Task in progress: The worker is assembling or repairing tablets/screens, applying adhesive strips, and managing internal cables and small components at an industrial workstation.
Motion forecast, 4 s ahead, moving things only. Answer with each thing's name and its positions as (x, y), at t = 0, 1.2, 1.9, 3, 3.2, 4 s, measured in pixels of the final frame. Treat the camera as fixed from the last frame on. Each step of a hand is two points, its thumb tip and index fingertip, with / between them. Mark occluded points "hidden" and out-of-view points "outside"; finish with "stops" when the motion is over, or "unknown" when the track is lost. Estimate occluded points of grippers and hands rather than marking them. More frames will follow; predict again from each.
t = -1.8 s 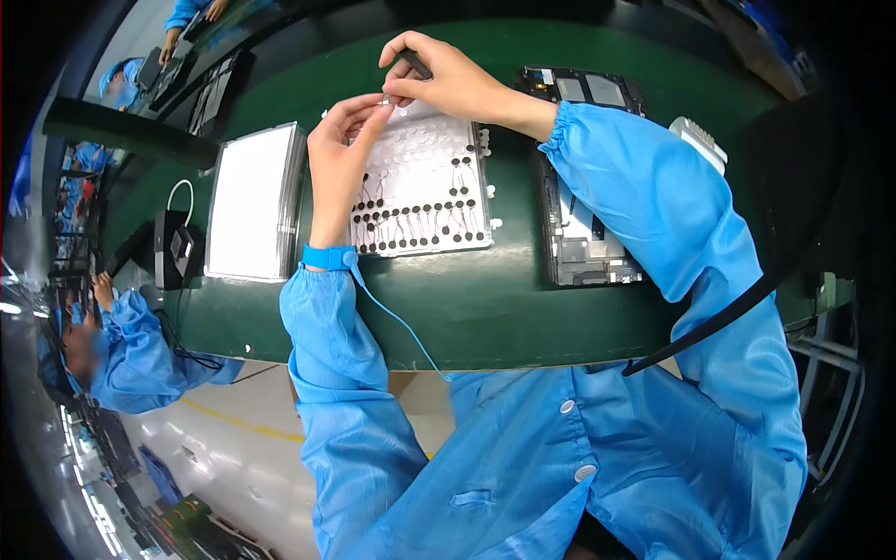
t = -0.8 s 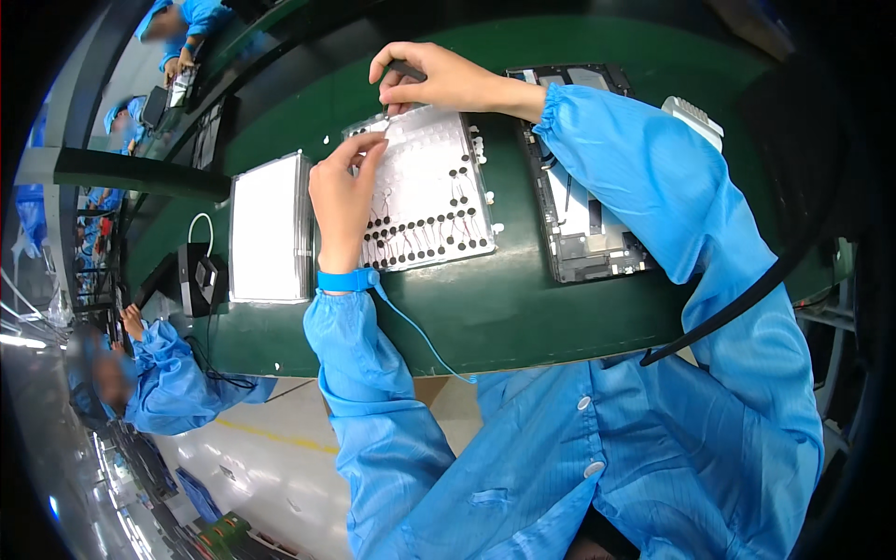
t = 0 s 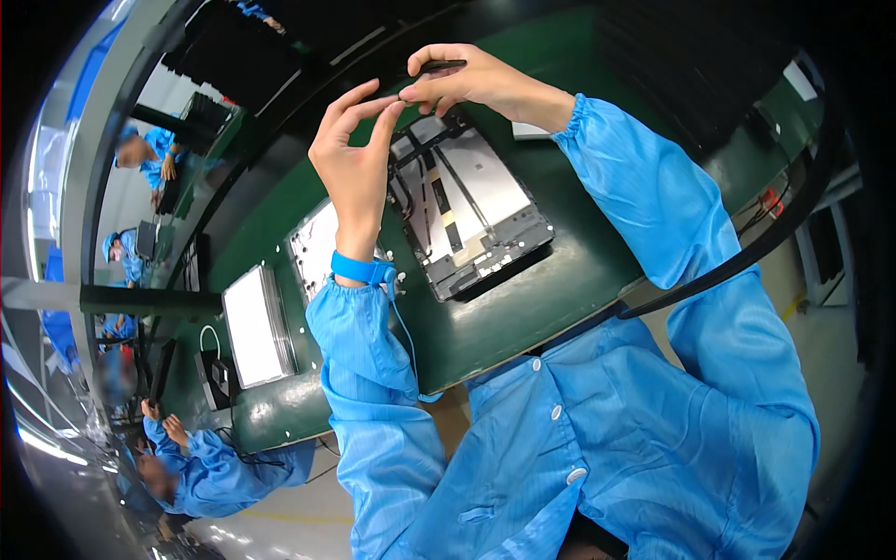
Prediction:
black tweezers: (441, 66) (463, 97) (466, 104) (361, 48) (343, 41) (573, 79)
open tablet chassis: (459, 203) (459, 203) (459, 203) (364, 104) (279, 171) (279, 171)
open tablet chassis: hidden hidden hidden (483, 182) (462, 200) (464, 202)
white sheet of adhesive strips: (531, 129) (531, 129) (531, 129) (531, 129) (531, 129) (548, 126)
small wired coin motor: (400, 97) (448, 127) (449, 127) hidden hidden hidden
left hand: (399, 107)/(392, 95) (451, 135)/(443, 135) (446, 130)/(432, 123) (446, 196)/(411, 177) (415, 215)/(383, 192) (540, 145)/(550, 130)
right hand: (407, 94)/(410, 82) (448, 123)/(447, 97) (457, 125)/(451, 103) (369, 64)/(374, 54) (328, 50)/(327, 53) (557, 80)/(554, 88)

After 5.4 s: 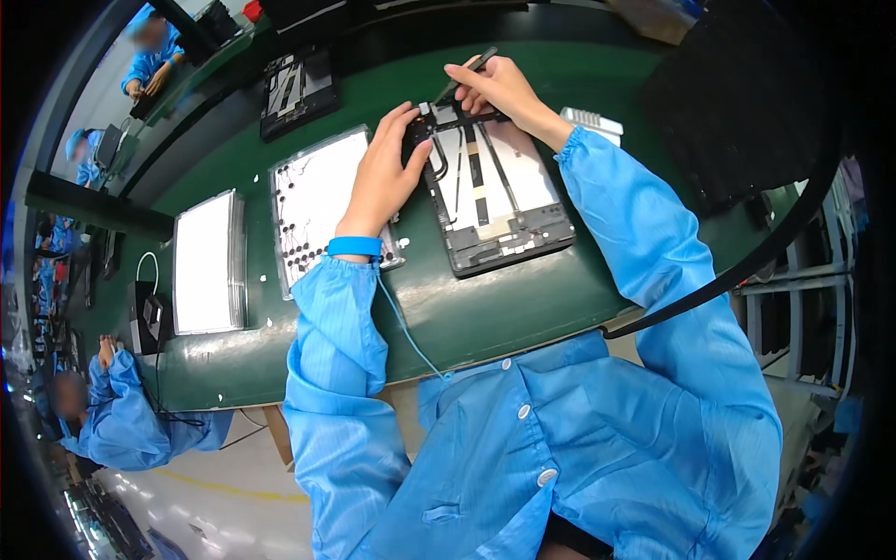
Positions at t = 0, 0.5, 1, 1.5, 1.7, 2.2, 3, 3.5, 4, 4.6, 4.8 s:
black tweezers: (466, 73) (459, 82) (664, 94) (621, 116) (618, 114) (623, 105) (510, 80) (507, 82) (505, 79) (510, 72) (514, 68)
small grey adhesive strip: hidden hidden hidden (577, 126) (577, 126) (587, 110) (473, 102) (472, 107) hidden hidden hidden
left hand: (430, 144)/(416, 111) (425, 144)/(432, 125) (514, 123)/(522, 106) (573, 140)/(573, 117) (571, 143)/(570, 118) (571, 139)/(566, 110) (456, 133)/(457, 113) (471, 130)/(478, 111) stops
right hand: (446, 71)/(455, 81) (440, 79)/(452, 90) (650, 85)/(641, 86) (610, 113)/(607, 116) (604, 110)/(601, 117) (616, 99)/(608, 103) (499, 67)/(502, 86) (495, 71)/(497, 94) (492, 70)/(498, 89) (498, 67)/(498, 71) (493, 67)/(489, 57)

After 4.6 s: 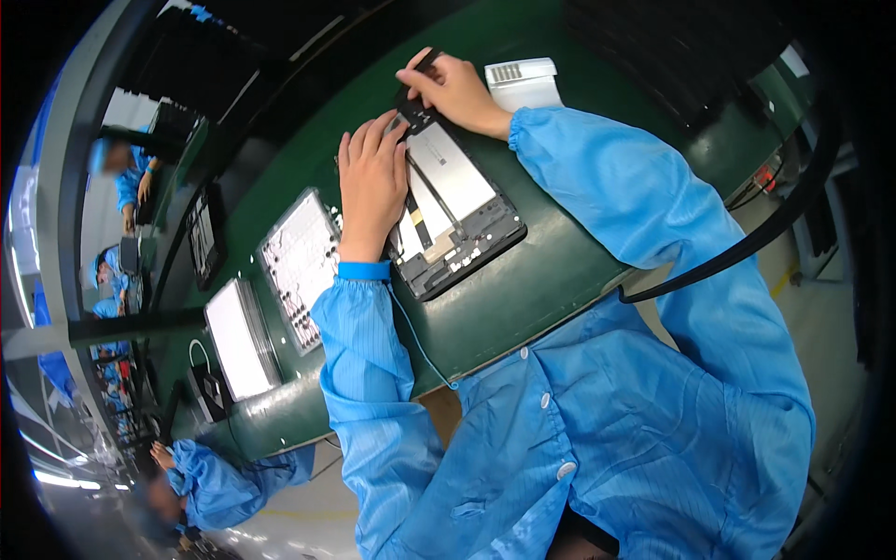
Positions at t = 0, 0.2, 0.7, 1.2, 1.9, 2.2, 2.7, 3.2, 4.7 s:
black tweezers: (417, 73) (418, 66) (309, 177) (287, 199) (283, 205) (283, 207) (283, 211) (283, 213) (419, 96)
small wired coin motor: hidden hidden (275, 248) (275, 248) (281, 247) (285, 250) (287, 251) (290, 252) (396, 124)
left hand: (403, 146)/(404, 125) (399, 149)/(400, 129) (269, 264)/(261, 251) (274, 252)/(271, 242) (284, 254)/(278, 253) (286, 257)/(281, 254) (283, 258)/(277, 256) (291, 262)/(286, 259) (391, 121)/(384, 122)
right hand: (402, 75)/(407, 76) (397, 78)/(391, 68) (311, 191)/(296, 185) (289, 215)/(275, 208) (279, 238)/(274, 223) (277, 241)/(273, 225) (278, 244)/(275, 230) (278, 246)/(276, 233) (408, 133)/(409, 104)

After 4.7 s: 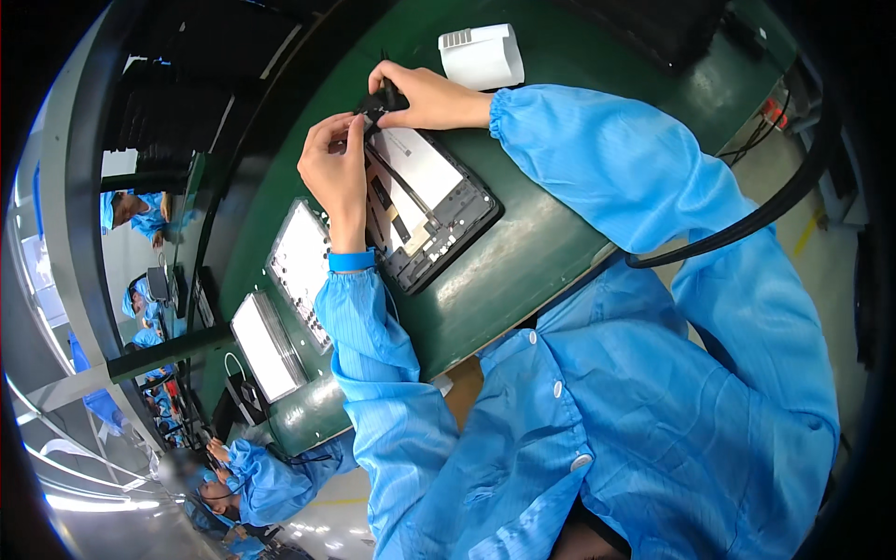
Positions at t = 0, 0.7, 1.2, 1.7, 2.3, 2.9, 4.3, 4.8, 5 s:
open tablet chassis: (413, 196) (413, 196) (413, 196) (416, 190) (277, 129) (228, 229) stops
stack of tablet chassis: hidden hidden hidden hidden hidden hidden (133, 100) (183, 159) (375, 242)
small wired coin motor: (368, 118) (388, 109) (385, 109) hidden hidden hidden hidden hidden hidden
left hand: (361, 116)/(356, 118) (389, 117)/(382, 117) (384, 119)/(378, 118) (366, 121)/(349, 107) (357, 207)/(325, 202) (385, 191)/(374, 177) (410, 190)/(430, 174) (363, 198)/(394, 171) (333, 273)/(357, 239)
right hand: (384, 123)/(379, 94) (383, 104)/(377, 82) (383, 106)/(377, 87) (388, 105)/(387, 87) (301, 58)/(305, 36) (201, 126)/(177, 120) (146, 98)/(110, 111) (223, 118)/(180, 128) (345, 225)/(254, 201)

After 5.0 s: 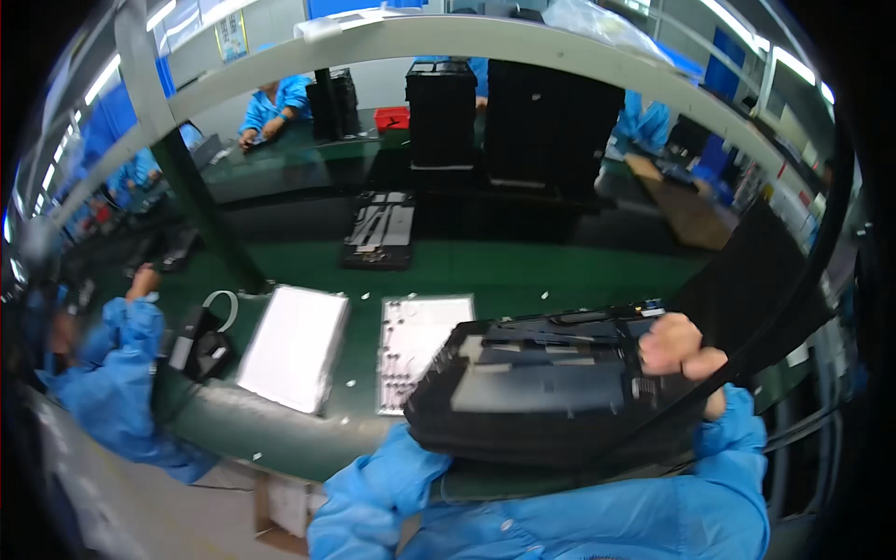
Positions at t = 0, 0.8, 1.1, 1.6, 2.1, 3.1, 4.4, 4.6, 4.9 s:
black tweezers: hidden (680, 306) (648, 327) (669, 321) (648, 332) hidden (659, 316) (681, 305) (616, 260)
stack of tablet chassis: (546, 385) (514, 370) (509, 362) (576, 375) stops
white sheet of adhesive strips: (635, 336) (635, 336) (628, 337) (649, 326) (638, 345) (638, 351) (646, 351) (656, 348) (656, 348)
small grey adhesive strip: hidden hidden hidden hidden hidden (627, 350) (640, 324) (661, 310) (579, 282)
left hand: (485, 375)/(512, 369) (482, 367)/(486, 365) (495, 354)/(480, 347) (636, 334)/(633, 315) (626, 340)/(633, 325) (621, 371)/(621, 358) (629, 358)/(630, 350) (614, 317)/(616, 311) (539, 313)/(539, 283)
right hand: (650, 383)/(679, 356) (664, 303)/(671, 290) (630, 345)/(644, 321) (646, 334)/(656, 317) (632, 346)/(635, 330) (670, 312)/(659, 304) (664, 313)/(655, 314) (687, 305)/(677, 303) (605, 262)/(594, 263)

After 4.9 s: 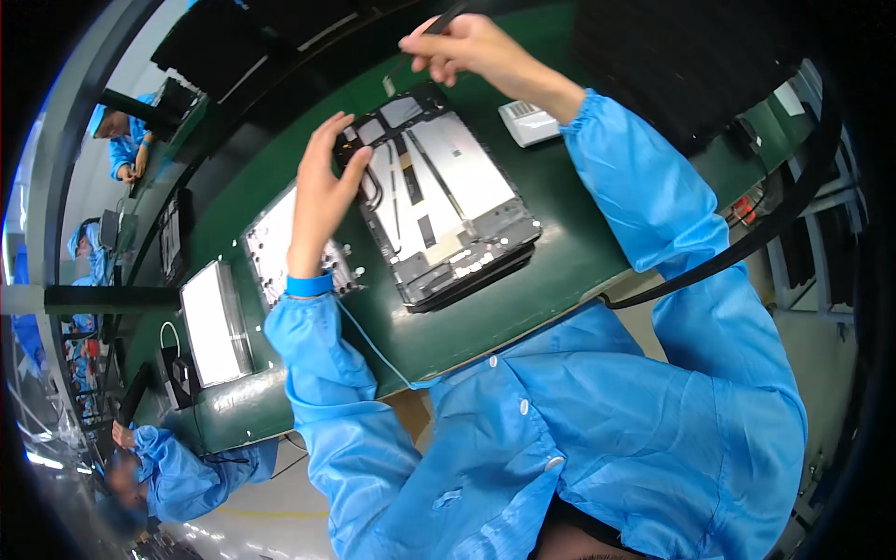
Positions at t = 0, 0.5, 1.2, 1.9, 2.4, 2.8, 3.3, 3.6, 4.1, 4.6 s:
black tweezers: (431, 34) (380, 75) (596, 45) (548, 96) (562, 69) (453, 35) (430, 57) (437, 43) (344, 104) (303, 155)
small grey adhesive strip: (389, 87) (359, 127) hidden hidden hidden hidden hidden hidden hidden hidden
small grey adhesive strip: hidden hidden (542, 109) (542, 109) (545, 81) (427, 77) (410, 99) hidden hidden hidden
left hand: (367, 149)/(350, 117) (370, 152)/(349, 130) (495, 119)/(494, 102) (525, 167)/(534, 148) (523, 142)/(536, 135) (373, 111)/(376, 95) (395, 126)/(399, 109) (410, 123)/(417, 109) (247, 246)/(236, 228) (259, 250)/(247, 237)
right hand: (409, 45)/(410, 54) (361, 92)/(378, 94) (575, 52)/(565, 50) (534, 105)/(535, 106) (564, 65)/(553, 73) (434, 41)/(438, 51) (414, 62)/(426, 73) (416, 68)/(426, 73) (322, 130)/(309, 126) (289, 212)/(277, 221)

